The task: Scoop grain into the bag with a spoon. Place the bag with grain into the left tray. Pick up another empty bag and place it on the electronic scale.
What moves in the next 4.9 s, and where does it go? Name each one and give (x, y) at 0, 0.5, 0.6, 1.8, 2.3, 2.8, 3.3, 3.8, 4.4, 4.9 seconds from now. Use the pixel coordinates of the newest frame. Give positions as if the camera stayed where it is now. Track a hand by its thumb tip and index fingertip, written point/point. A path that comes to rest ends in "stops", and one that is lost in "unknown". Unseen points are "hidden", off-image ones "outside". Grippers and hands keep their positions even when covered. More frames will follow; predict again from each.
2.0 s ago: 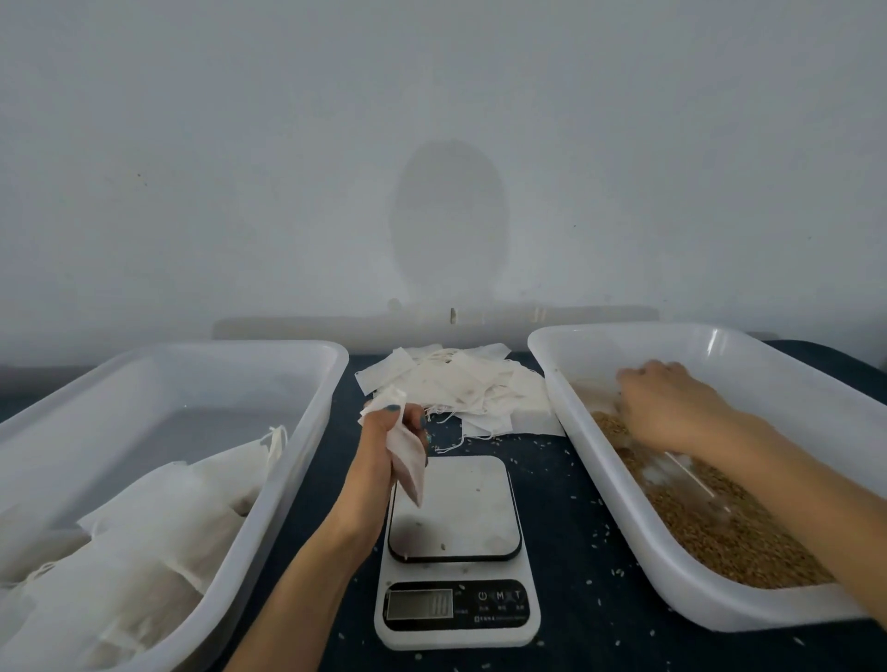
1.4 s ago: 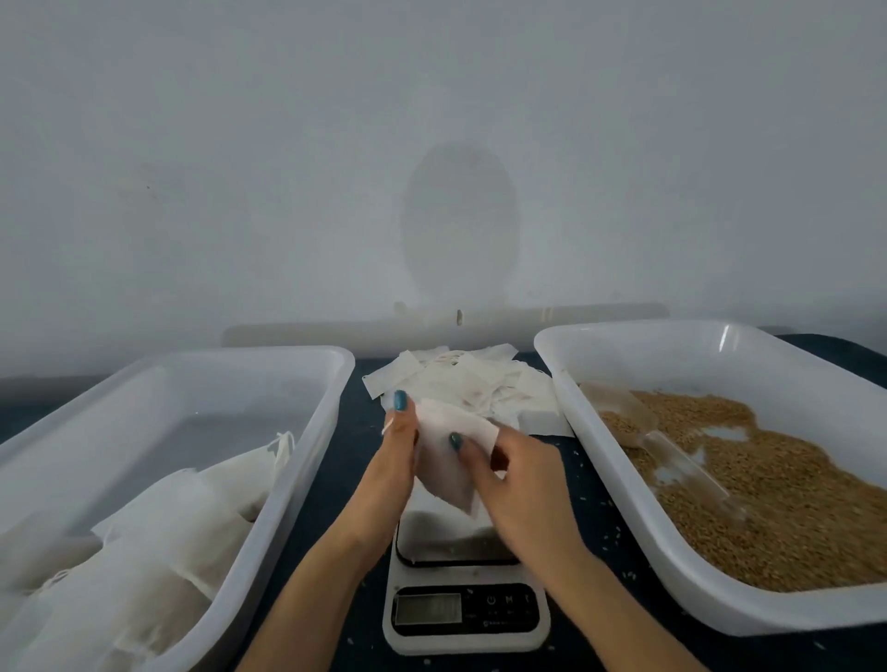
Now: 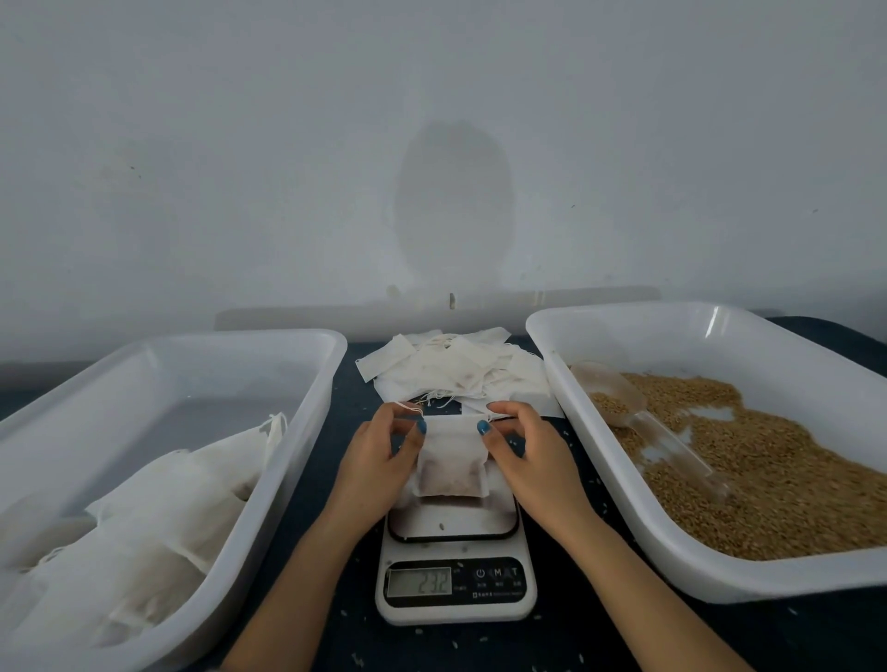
white drawstring bag: (452, 457) (450, 459) (447, 455) (245, 457) stops
white drawstring bag: hidden hidden hidden hidden hidden hidden (444, 374) (425, 390) (428, 379) (446, 412)
left hand: (424, 420)/(419, 414) (447, 439)/(444, 432) (442, 429)/(437, 429) (249, 422)/(252, 435) (427, 343)/(431, 340) (460, 375)/(465, 368) (434, 369)/(417, 363) (384, 385)/(398, 371) (405, 393)/(418, 365) (443, 411)/(435, 378)
right hand: (481, 425)/(487, 405) (469, 436)/(476, 434) (471, 430)/(475, 427) (474, 432)/(469, 432) (503, 428)/(494, 417) (505, 426)/(494, 416) (500, 433)/(488, 423) (498, 435)/(484, 427) (487, 424)/(481, 404) (483, 418)/(484, 400)

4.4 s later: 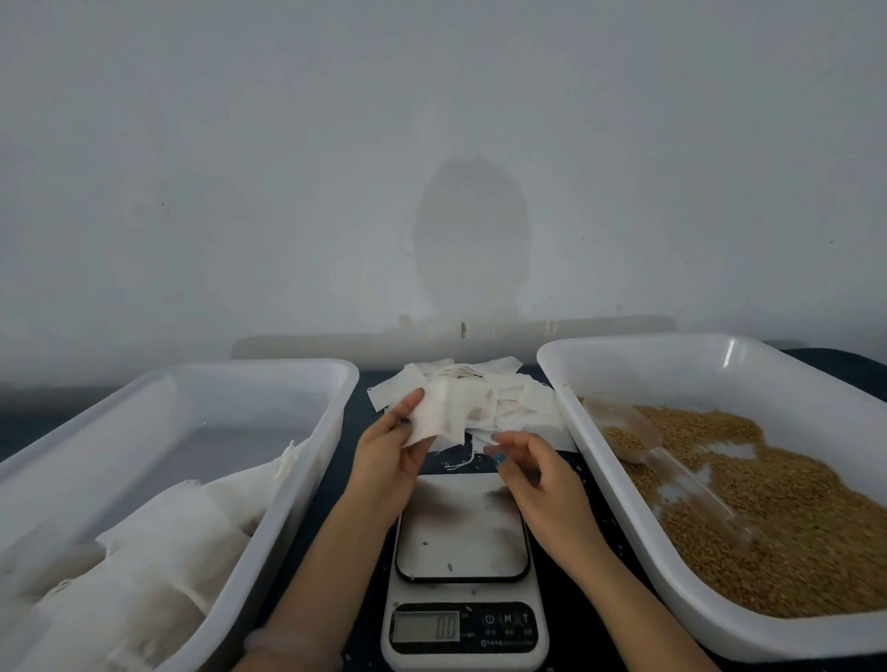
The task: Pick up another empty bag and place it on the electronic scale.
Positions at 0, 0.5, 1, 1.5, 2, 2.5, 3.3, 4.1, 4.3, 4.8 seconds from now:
white drawstring bag: (438, 412) (455, 447) (469, 454) (459, 465) (459, 453) (456, 454) (454, 451) (465, 447) (470, 446) (457, 453)
left hand: (415, 426)/(428, 398) (453, 446)/(445, 412) (465, 454)/(461, 422) (477, 471)/(476, 435) (456, 451)/(459, 419) (461, 453)/(463, 419) (464, 453)/(469, 419) (460, 447)/(467, 415) (446, 441)/(455, 418) (435, 450)/(448, 434)
right hand: (498, 459)/(491, 439) (493, 453)/(494, 436) (496, 456)/(528, 464) (488, 460)/(491, 451) (482, 469)/(487, 454) (482, 467)/(483, 442) (474, 470)/(477, 451) (491, 450)/(494, 455) (501, 442)/(501, 444) (471, 474)/(469, 448)

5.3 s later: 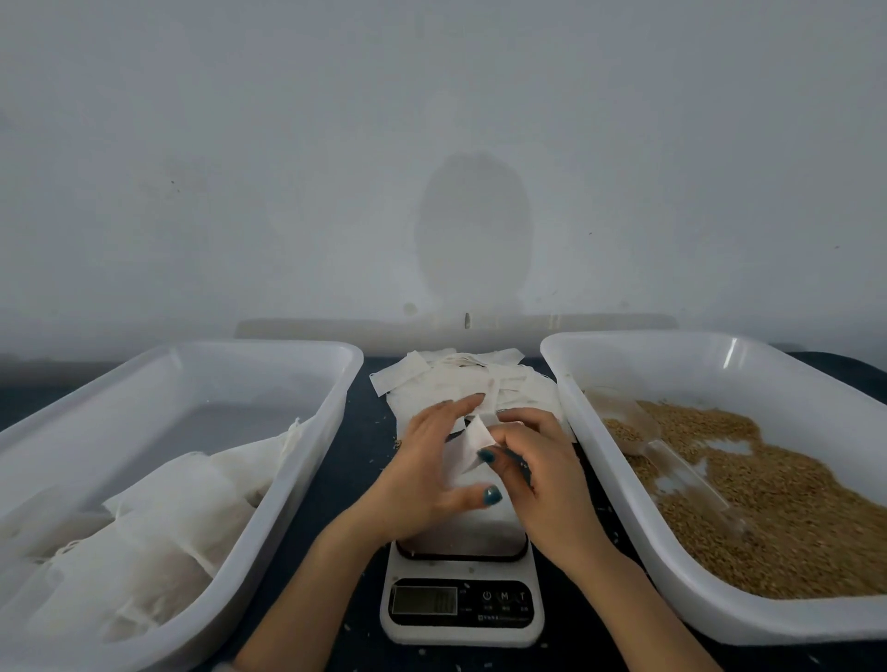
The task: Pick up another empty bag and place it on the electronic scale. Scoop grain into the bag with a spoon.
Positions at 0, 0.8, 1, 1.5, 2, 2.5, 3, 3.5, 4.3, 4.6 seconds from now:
clear plastic scoop: (658, 452) (658, 452) (658, 452) (658, 452) (658, 452) (658, 452) (658, 452) (666, 422) (645, 443) (630, 409)
white drawstring bag: (468, 450) (463, 452) (461, 453) (458, 453) (454, 454) (455, 446) (452, 445) (452, 445) (453, 441) (452, 437)
left hand: (508, 487)/(483, 395) (484, 476)/(474, 447) (482, 474)/(472, 457) (489, 474)/(479, 451) (473, 475)/(466, 456) (483, 462)/(455, 437) (472, 460)/(448, 442) (473, 460)/(449, 442) (478, 456)/(455, 436) (483, 452)/(469, 430)
right hand: (484, 451)/(478, 444) (477, 451)/(476, 452) (480, 447)/(469, 441) (484, 453)/(463, 444) (461, 457)/(470, 446) (482, 397)/(470, 380) (648, 453)/(674, 460) (679, 436)/(701, 408) (629, 446)/(620, 460) (628, 417)/(623, 435)

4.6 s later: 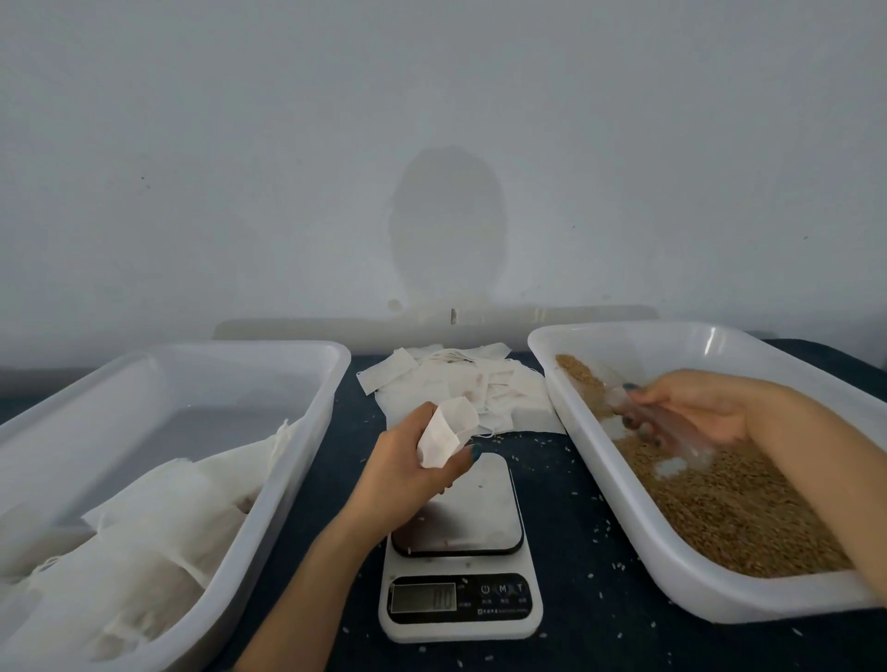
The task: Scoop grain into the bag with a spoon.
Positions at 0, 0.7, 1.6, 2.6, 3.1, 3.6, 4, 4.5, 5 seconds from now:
clear plastic scoop: (621, 400) (555, 367) (523, 370) (518, 349) (523, 365) (619, 379) (644, 453) stops
white drawstring bag: (446, 434) (432, 427) (433, 435) (430, 432) (426, 429) (409, 440) (429, 445) (464, 477) (459, 477)
left hand: (478, 448)/(463, 426) (462, 440)/(448, 416) (459, 451)/(436, 424) (460, 443)/(441, 415) (454, 443)/(441, 420) (417, 403)/(439, 421) (433, 399)/(441, 415) (450, 434)/(460, 422) (420, 426)/(421, 435)
right hand: (618, 408)/(613, 426) (569, 372)/(558, 375) (538, 372)/(518, 346) (532, 353)/(517, 322) (544, 365)/(528, 352) (616, 377)/(620, 398) (634, 437)/(649, 432) (493, 439)/(474, 420) (494, 453)/(478, 442)

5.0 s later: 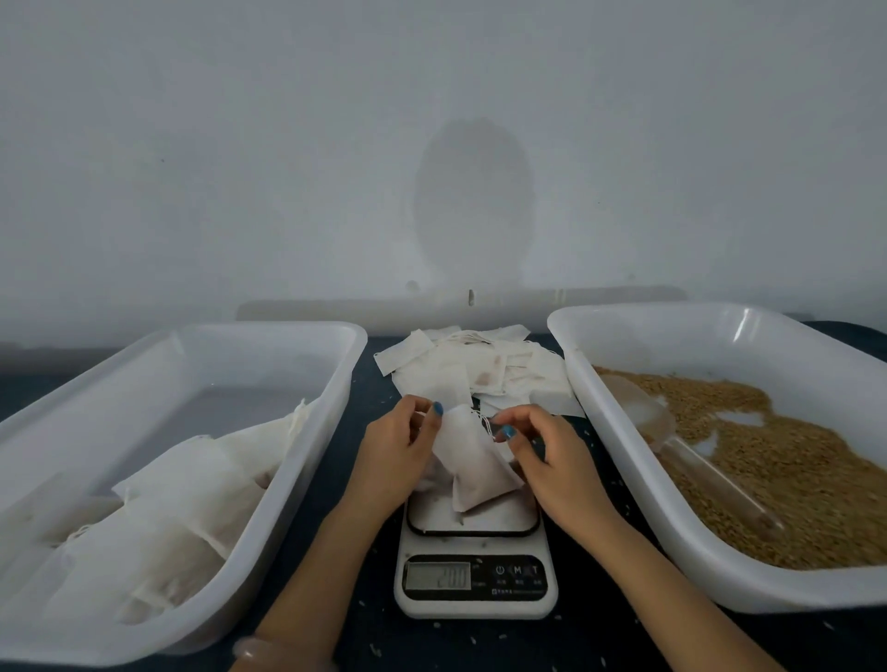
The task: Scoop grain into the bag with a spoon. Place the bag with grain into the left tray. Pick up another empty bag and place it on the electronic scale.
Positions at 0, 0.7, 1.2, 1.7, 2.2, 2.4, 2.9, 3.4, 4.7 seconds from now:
white drawstring bag: (474, 459) (479, 462) (302, 311) (267, 433) (263, 439) stops
white drawstring bag: (434, 380) (434, 380) (434, 380) (434, 380) (434, 380) (438, 382) (441, 373) (473, 418) (481, 431)
left hand: (436, 407)/(436, 416) (477, 425)/(465, 407) (273, 318)/(279, 312) (255, 397)/(254, 392) (441, 388)/(456, 379) (461, 410)/(461, 400) (408, 374)/(431, 385) (463, 411)/(464, 400) (500, 435)/(496, 389)
right hand: (510, 436)/(494, 424) (537, 427)/(517, 423) (527, 438)/(514, 428) (531, 441)/(515, 430) (529, 437)/(517, 427) (530, 433)/(518, 422) (531, 436)/(517, 424) (522, 420)/(506, 420) (497, 429)/(547, 436)

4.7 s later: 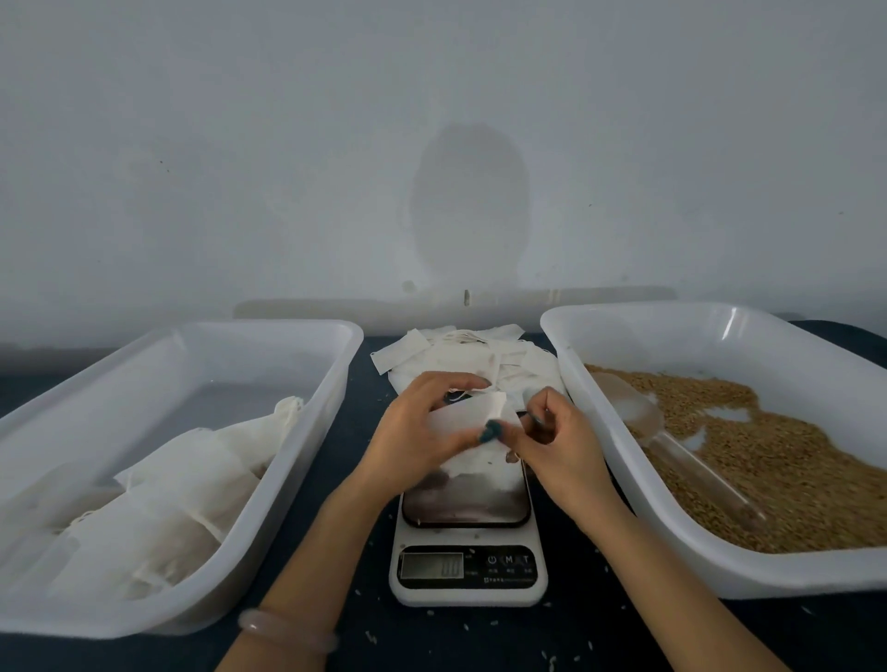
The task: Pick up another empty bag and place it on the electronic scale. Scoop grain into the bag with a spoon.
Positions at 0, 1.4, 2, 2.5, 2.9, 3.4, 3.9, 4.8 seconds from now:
clear plastic scoop: (658, 438) (658, 438) (658, 438) (658, 438) (658, 438) (658, 432) (695, 418) (768, 432)
white drawstring bag: (471, 421) (473, 435) (477, 437) (498, 435) (494, 427) (464, 393) stops
left hand: (492, 429)/(489, 385) (486, 448)/(469, 394) (485, 440)/(470, 396) (510, 462)/(490, 378) (481, 442)/(469, 411) (459, 412)/(435, 403) (456, 417)/(436, 394) (455, 414)/(439, 394)
right hand: (489, 423)/(538, 430) (499, 409)/(498, 420) (493, 413)/(488, 425) (501, 411)/(506, 441) (485, 416)/(488, 434) (645, 419)/(678, 420) (689, 420)/(702, 428) (824, 446)/(789, 436)

